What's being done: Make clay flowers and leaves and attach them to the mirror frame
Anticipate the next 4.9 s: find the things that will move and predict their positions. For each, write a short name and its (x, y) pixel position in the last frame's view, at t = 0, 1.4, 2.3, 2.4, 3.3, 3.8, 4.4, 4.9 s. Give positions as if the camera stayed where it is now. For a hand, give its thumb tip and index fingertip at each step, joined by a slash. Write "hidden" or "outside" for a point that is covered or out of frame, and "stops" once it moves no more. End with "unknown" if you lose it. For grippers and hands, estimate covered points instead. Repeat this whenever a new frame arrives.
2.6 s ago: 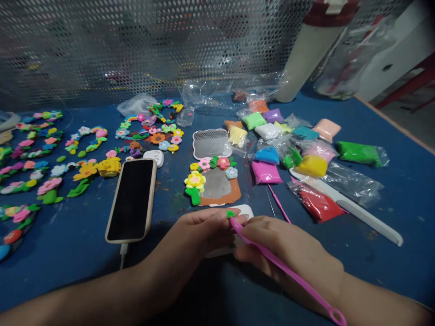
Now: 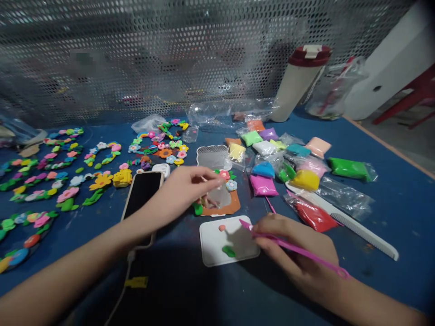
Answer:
pink plastic sculpting knife: (294, 248) (282, 236) (282, 237) (282, 238) (279, 243) (286, 228) (247, 161) (245, 162)
left hand: (227, 184)/(226, 189) (227, 176)/(228, 181) (228, 175)/(227, 179) (228, 174)/(227, 179) (226, 171)/(224, 176) (222, 171)/(223, 176) (223, 178)/(226, 178) (224, 177)/(225, 177)
right hand: (260, 238)/(253, 239) (265, 226)/(260, 228) (266, 226)/(262, 229) (265, 224)/(262, 229) (264, 229)/(259, 234) (274, 217)/(255, 220) (240, 166)/(239, 171) (237, 169)/(236, 173)

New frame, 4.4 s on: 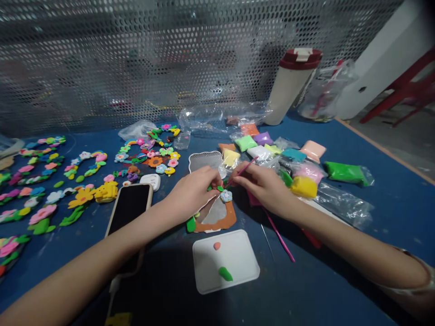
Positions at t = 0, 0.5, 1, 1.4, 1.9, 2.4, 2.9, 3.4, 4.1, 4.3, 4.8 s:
pink plastic sculpting knife: (241, 172) (240, 173) (240, 172) (238, 171) (238, 172) (236, 171) (236, 171) (235, 171) (236, 171) (237, 170) (277, 198)
left hand: (216, 190)/(220, 189) (218, 188)/(219, 189) (216, 188)/(220, 189) (217, 190)/(218, 190) (217, 189)/(221, 188) (217, 189)/(222, 189) (218, 189)/(221, 190) (218, 189)/(220, 190) (218, 189)/(220, 191) (218, 188)/(221, 188) (188, 219)/(190, 218)
right hand: (234, 177)/(233, 183) (231, 180)/(230, 184) (233, 176)/(232, 182) (233, 178)/(231, 182) (232, 179)/(230, 183) (231, 177)/(229, 182) (232, 176)/(230, 181) (231, 178)/(230, 183) (230, 177)/(229, 182) (234, 172)/(233, 176) (270, 199)/(253, 201)

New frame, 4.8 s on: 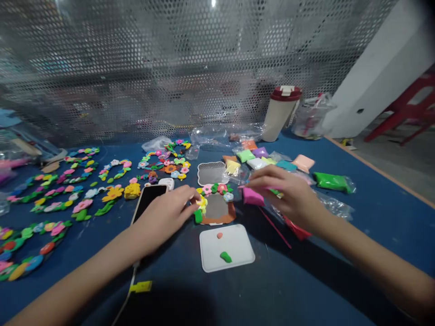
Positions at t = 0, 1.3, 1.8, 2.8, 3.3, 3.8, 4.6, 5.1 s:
pink plastic sculpting knife: (262, 188) (268, 228) (272, 224) stops
right hand: (257, 188)/(246, 191) (264, 225)/(251, 222) (267, 222)/(254, 218) stops

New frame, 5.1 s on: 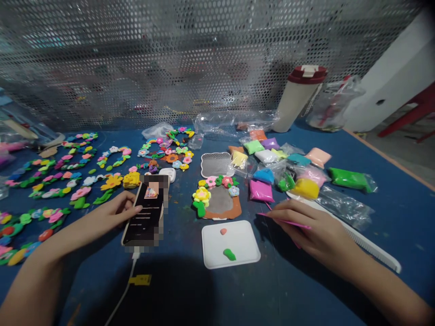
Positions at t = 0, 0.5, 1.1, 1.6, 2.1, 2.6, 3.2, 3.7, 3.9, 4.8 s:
pink plastic sculpting knife: (284, 222) (285, 221) (284, 222) (284, 222) (284, 222) (285, 222) (284, 234) (283, 235) (283, 233) (268, 238)
right hand: (280, 220)/(266, 218) (280, 220)/(266, 219) (280, 220)/(265, 219) (280, 219)/(265, 219) (279, 220)/(266, 219) (280, 219)/(266, 218) (281, 224)/(264, 222) (280, 227)/(264, 225) stops

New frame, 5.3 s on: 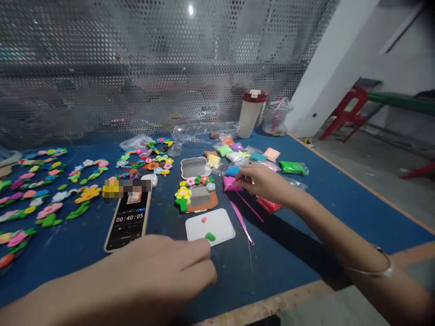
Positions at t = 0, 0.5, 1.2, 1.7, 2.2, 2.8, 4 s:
green clay lump: (210, 236) (210, 236) hidden hidden hidden (204, 227) (193, 221)
right hand: (238, 184)/(237, 186) (224, 190)/(227, 185) (222, 200)/(218, 204) (216, 230)/(215, 242) (220, 239)/(224, 250) (218, 213)/(216, 215) (220, 214)/(212, 218)

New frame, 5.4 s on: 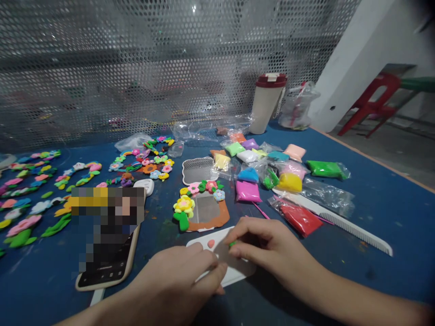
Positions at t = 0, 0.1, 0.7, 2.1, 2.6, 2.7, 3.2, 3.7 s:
small green clay piece: (232, 244) (234, 246) (237, 238) (232, 243) (233, 247) (234, 245) (242, 233) (237, 230)
left hand: (205, 282)/(216, 278) (217, 273)/(224, 270) (207, 239)/(209, 254) (209, 253)/(213, 269) (209, 255)/(213, 271) (209, 253)/(210, 271) (236, 243)/(246, 222) (230, 232)/(241, 221)
right hand: (228, 250)/(225, 251) (228, 255)/(229, 254) (229, 243)/(228, 244) (229, 247)/(225, 249) (231, 248)/(230, 257) (231, 246)/(233, 256) (239, 246)/(232, 240) (238, 243)/(229, 235)

